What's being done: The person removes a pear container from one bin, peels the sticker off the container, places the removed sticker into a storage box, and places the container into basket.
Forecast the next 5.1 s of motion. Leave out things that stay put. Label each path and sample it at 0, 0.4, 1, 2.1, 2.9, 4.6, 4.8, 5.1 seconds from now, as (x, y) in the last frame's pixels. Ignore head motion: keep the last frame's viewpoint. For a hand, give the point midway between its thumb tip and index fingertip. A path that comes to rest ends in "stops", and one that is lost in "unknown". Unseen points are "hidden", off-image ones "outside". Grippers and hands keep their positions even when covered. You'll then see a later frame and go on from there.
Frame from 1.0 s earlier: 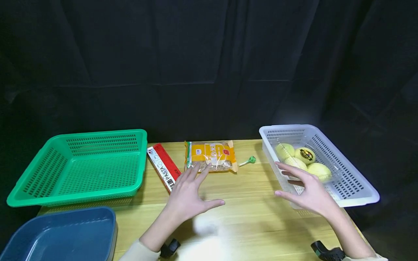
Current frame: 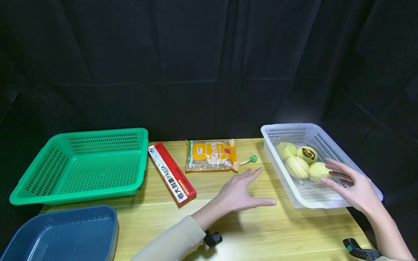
clear plastic container of pears: (305, 161) (305, 161) (305, 161) (305, 161) (302, 159) (308, 149) (306, 152) (302, 159)
round black and gold sticker: (308, 153) (308, 153) (308, 153) (307, 153) (304, 151) (311, 141) (309, 144) (307, 151)
left hand: (272, 180) (289, 179) (298, 178) (300, 178) (300, 179) (282, 169) (269, 158) (261, 146)
right hand: (326, 167) (339, 162) (343, 159) (331, 162) (331, 160) (344, 150) (343, 153) (345, 159)

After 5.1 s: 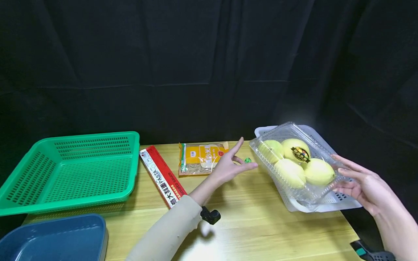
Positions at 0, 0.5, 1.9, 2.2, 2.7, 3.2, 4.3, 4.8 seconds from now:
clear plastic container of pears: (296, 162) (288, 176) (262, 159) (254, 161) (235, 166) (218, 182) (212, 214) (216, 221)
round black and gold sticker: (300, 154) (293, 164) (265, 149) (257, 152) (238, 157) (219, 173) (212, 206) (216, 213)
left hand: (255, 148) (260, 156) (237, 158) (230, 161) (210, 170) (193, 189) (192, 223) (194, 231)
right hand: (337, 160) (330, 166) (304, 159) (298, 160) (280, 165) (263, 176) (252, 203) (255, 208)

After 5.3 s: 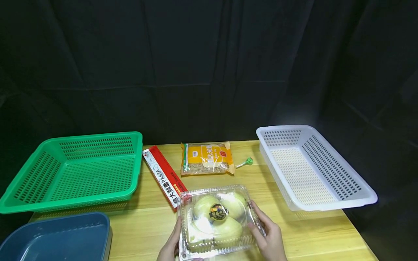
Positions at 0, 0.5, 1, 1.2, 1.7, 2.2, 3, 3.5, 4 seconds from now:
left hand: (196, 230) (201, 218) (205, 216) stops
right hand: (256, 206) (257, 198) (237, 197) (233, 201) (231, 207) (231, 208) (231, 208) (236, 205) (238, 203)

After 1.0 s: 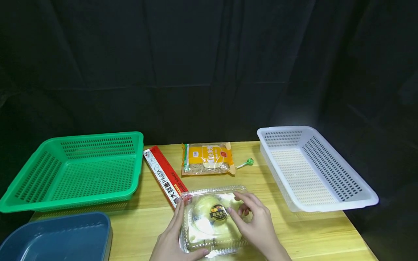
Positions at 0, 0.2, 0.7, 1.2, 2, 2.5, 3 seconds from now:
right hand: (237, 197) (233, 202) (231, 207) (232, 209) (232, 208) (237, 205) (239, 203)

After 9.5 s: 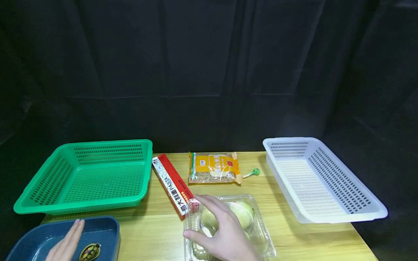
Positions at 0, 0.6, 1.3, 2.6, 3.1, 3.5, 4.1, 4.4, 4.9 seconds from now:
clear plastic container of pears: (227, 228) (227, 228) (227, 228) (226, 226) (227, 226) (225, 221) (216, 205) (205, 200) (176, 192)
left hand: (111, 227) (176, 232) (200, 229) (201, 228) (202, 230) (200, 226) (191, 209) (178, 205) (149, 198)
right hand: (196, 208) (252, 207) (263, 218) (257, 224) (257, 223) (257, 217) (253, 204) (241, 196) (215, 187)

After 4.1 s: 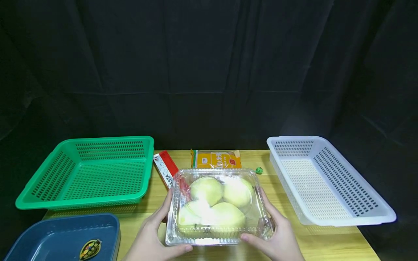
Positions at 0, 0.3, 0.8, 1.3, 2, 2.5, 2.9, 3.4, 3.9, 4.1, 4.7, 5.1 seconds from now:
clear plastic container of pears: (217, 205) (205, 200) (176, 191) (147, 186) (120, 177) (108, 173) (102, 169) (98, 166) (97, 169) (97, 167) (99, 168) (101, 171)
left hand: (192, 209) (179, 204) (149, 197) (122, 190) (98, 181) (86, 175) (83, 171) (80, 168) (81, 168) (81, 168) (85, 167) (85, 170)
right hand: (255, 205) (243, 197) (216, 187) (189, 178) (164, 169) (150, 165) (143, 162) (136, 161) (134, 162) (133, 163) (134, 164) (136, 167)

